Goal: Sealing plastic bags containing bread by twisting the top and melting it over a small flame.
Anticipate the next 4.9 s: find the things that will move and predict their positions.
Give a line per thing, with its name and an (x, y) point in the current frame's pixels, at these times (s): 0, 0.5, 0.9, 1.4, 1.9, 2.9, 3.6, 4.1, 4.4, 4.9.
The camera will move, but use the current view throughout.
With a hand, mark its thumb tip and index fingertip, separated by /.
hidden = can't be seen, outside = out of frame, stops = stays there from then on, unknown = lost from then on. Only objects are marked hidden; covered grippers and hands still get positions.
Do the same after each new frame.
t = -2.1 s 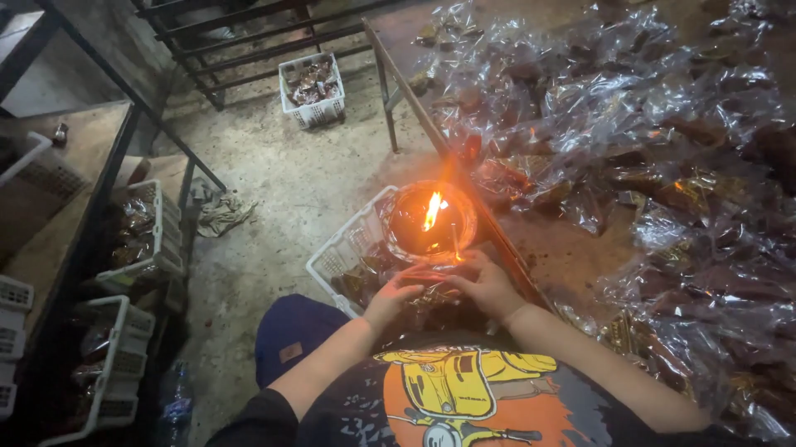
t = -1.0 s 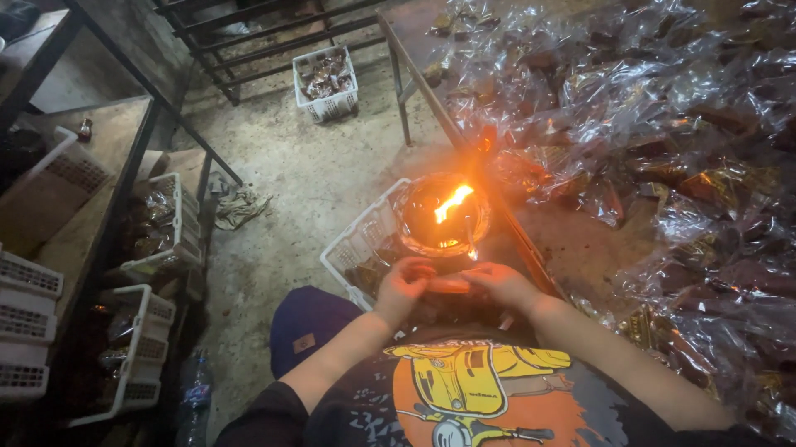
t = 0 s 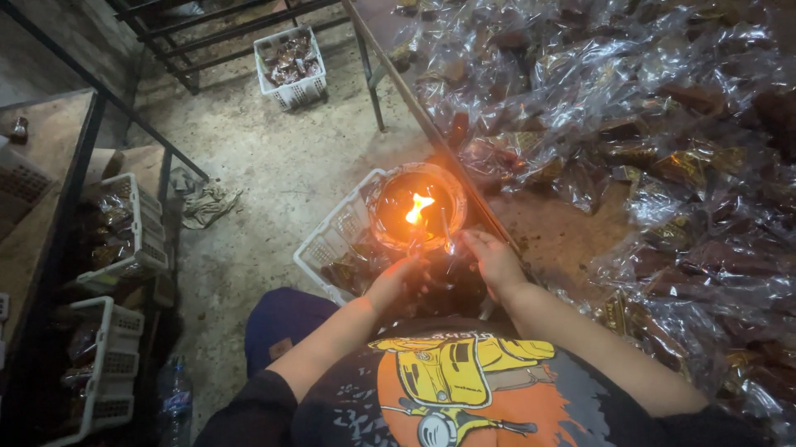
clear plastic bag of bread: (435, 267) (431, 288) hidden hidden hidden hidden hidden hidden hidden hidden
clear plastic bag of bread: hidden hidden hidden (622, 235) (520, 235) (434, 294) (433, 293) (430, 278) (415, 268) (423, 266)
left hand: (418, 256)/(428, 266) (425, 280)/(411, 256) (409, 277)/(390, 265) (419, 286)/(411, 275) (442, 305)/(427, 245) (426, 279)/(423, 281) (443, 317)/(446, 292) (432, 293)/(442, 281) (390, 254)/(387, 234) (413, 292)/(422, 300)
right hand: (465, 231)/(460, 234) (430, 278)/(436, 289) (526, 202)/(533, 195) (604, 237)/(626, 219) (506, 221)/(502, 218) (445, 295)/(450, 267) (436, 275)/(431, 270) (427, 276)/(430, 287) (425, 250)/(434, 251) (425, 242)/(436, 252)

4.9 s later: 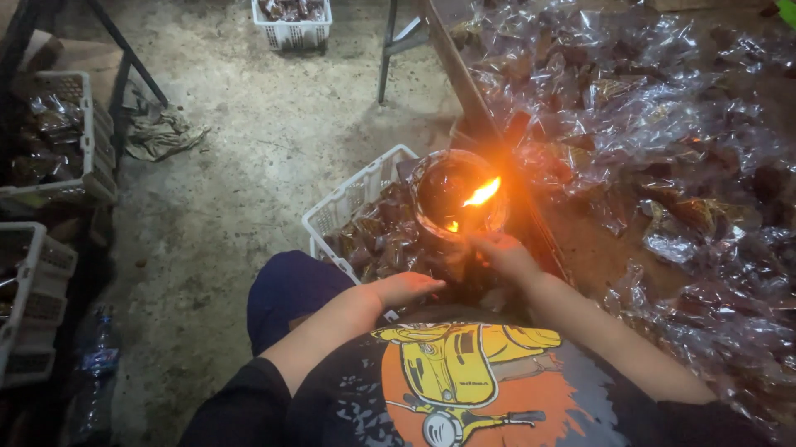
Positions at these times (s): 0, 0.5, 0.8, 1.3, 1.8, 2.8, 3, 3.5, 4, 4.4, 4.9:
clear plastic bag of bread: (458, 258) (479, 283) hidden hidden hidden hidden hidden hidden hidden hidden hidden
clear plastic bag of bread: (612, 209) (612, 209) (612, 209) (579, 188) (548, 168) (552, 247) (478, 268) (478, 267) (468, 274) (476, 280) (475, 279)
left hand: (447, 283)/(446, 291) (418, 268)/(421, 259) (344, 281)/(330, 255) (305, 287)/(305, 287) (307, 281)/(308, 283) (475, 289)/(459, 226) (467, 270)/(446, 243) (445, 257)/(431, 253) (450, 268)/(440, 260) (446, 272)/(440, 272) (448, 274)/(441, 251)
right hand: (468, 235)/(470, 246) (482, 277)/(493, 290) (510, 259)/(504, 250) (500, 126)/(521, 108) (528, 170)/(533, 173) (559, 212)/(540, 239) (502, 246)/(500, 267) (481, 244)/(478, 254) (466, 267)/(465, 262) (484, 253)/(499, 215) (482, 267)/(476, 268)

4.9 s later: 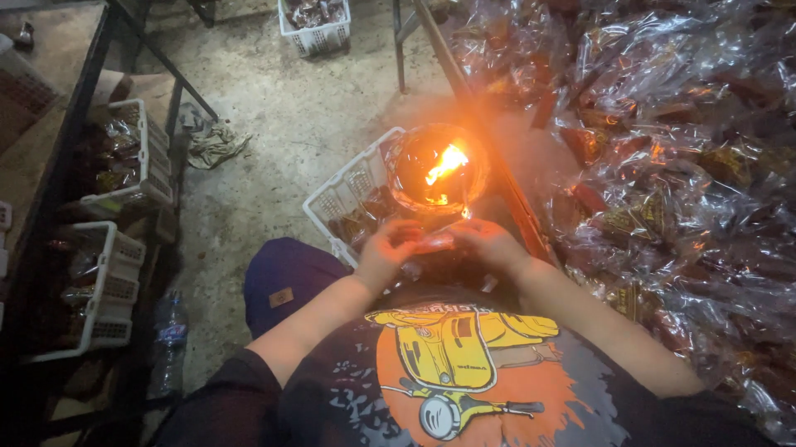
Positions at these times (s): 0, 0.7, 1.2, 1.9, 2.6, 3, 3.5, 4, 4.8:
clear plastic bag of bread: (434, 246) (469, 235) (456, 241) hidden hidden hidden hidden hidden hidden
clear plastic bag of bread: hidden hidden hidden (564, 195) (438, 249) (447, 243) (454, 249) (472, 238) (455, 241)
left hand: (423, 245)/(419, 223) (448, 227)/(451, 237) (456, 236)/(454, 227) (431, 250)/(419, 233) (429, 247)/(423, 232) (424, 240)/(418, 243) (459, 280)/(453, 259) (450, 247)/(455, 241) (445, 248)/(432, 223)
right hand: (441, 233)/(443, 236) (501, 188)/(495, 190) (458, 208)/(462, 213) (567, 193)/(579, 167) (447, 246)/(457, 229) (453, 228)/(456, 216) (465, 225)/(466, 226) (495, 196)/(496, 194) (460, 220)/(460, 219)

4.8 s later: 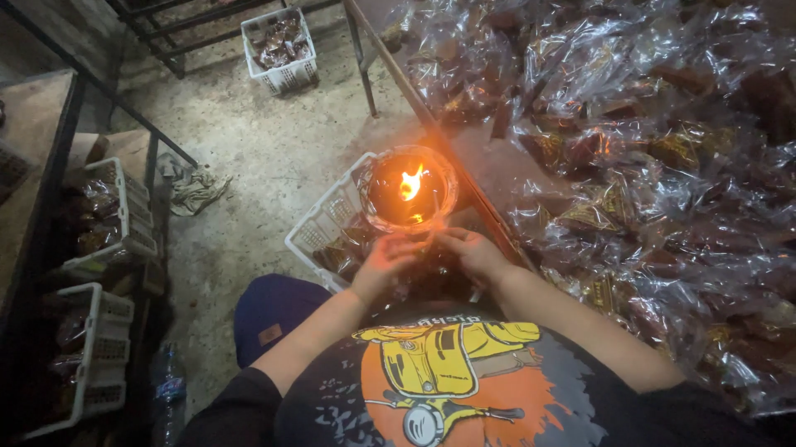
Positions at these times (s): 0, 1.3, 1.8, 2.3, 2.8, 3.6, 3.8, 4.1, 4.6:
clear plastic bag of bread: hidden (544, 196) (544, 196) (544, 196) (544, 196) (523, 208) (518, 211) (457, 218) (415, 260)
left hand: (423, 263)/(409, 240) (426, 270)/(418, 251) (417, 258)/(410, 236) (441, 277)/(437, 264) (410, 227)/(422, 238) (417, 263)/(392, 244) (416, 267)/(408, 255) (409, 253)/(411, 248) (426, 266)/(416, 252)
right hand: (432, 234)/(433, 233) (438, 236)/(445, 206) (437, 239)/(440, 251) (442, 233)/(439, 238) (461, 211)/(455, 210) (492, 199)/(502, 186) (517, 211)/(524, 191) (471, 211)/(470, 212) (444, 238)/(447, 228)

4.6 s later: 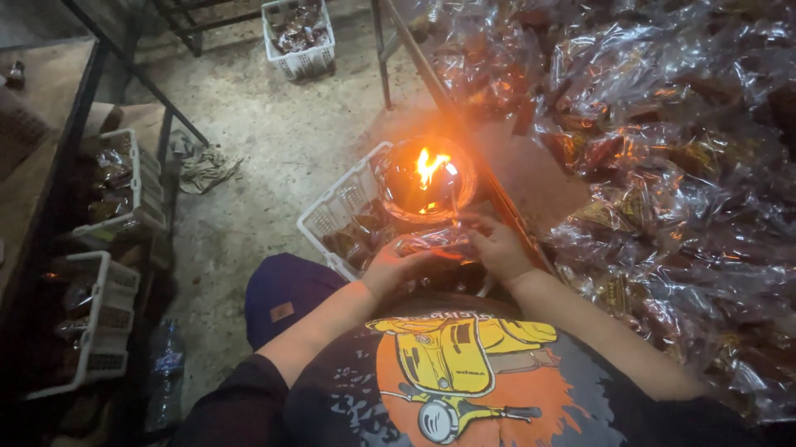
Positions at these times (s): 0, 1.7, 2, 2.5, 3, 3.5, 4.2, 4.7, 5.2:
clear plastic bag of bread: hidden hidden hidden (569, 224) (529, 220) (511, 232) (550, 215) (423, 258) (422, 255)
left hand: (443, 253)/(434, 239) (460, 262)/(453, 237) (433, 252)/(428, 245) (389, 244)/(383, 231) (404, 252)/(404, 249) (426, 267)/(426, 264) (428, 255)/(431, 255) (405, 245)/(426, 247) (410, 254)/(411, 254)
right hand: (461, 228)/(463, 219) (449, 223)/(449, 222) (445, 246)/(446, 253) (581, 221)/(575, 211) (534, 223)/(541, 206) (522, 235)/(533, 219) (547, 218)/(545, 209) (411, 267)/(419, 248) (411, 242)/(425, 214)

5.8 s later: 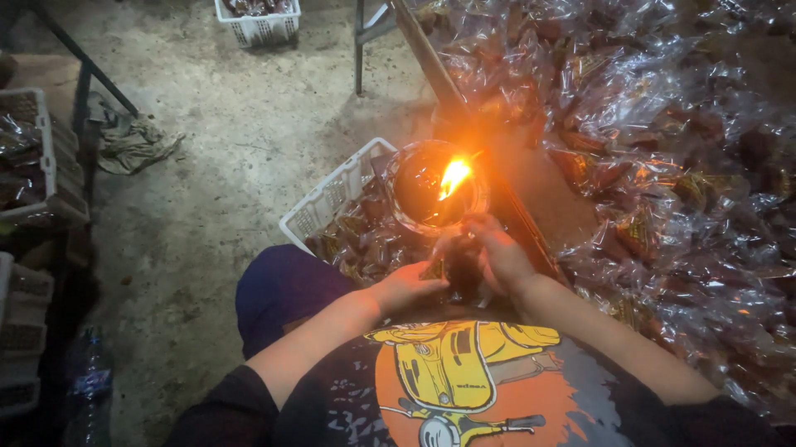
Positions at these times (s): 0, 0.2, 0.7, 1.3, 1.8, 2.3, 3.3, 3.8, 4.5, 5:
clear plastic bag of bread: hidden hidden hidden hidden (592, 216) (559, 209) (433, 255) (450, 275) (447, 268) (449, 245)
left hand: (459, 285)/(455, 277) (454, 274)/(457, 271) (434, 260)/(431, 250) (400, 255)/(380, 247) (422, 258)/(418, 250) (417, 264)/(417, 256) (426, 261)/(421, 252) (429, 263)/(427, 265) (459, 263)/(458, 252) (445, 270)/(443, 258)
right hand: (460, 225)/(457, 224) (437, 243)/(437, 247) (450, 219)/(456, 222) (514, 224)/(514, 219) (617, 219)/(635, 202) (559, 224)/(562, 207) (451, 263)/(447, 258) (450, 259)/(447, 247) (440, 246)/(442, 247) (447, 213)/(452, 218)

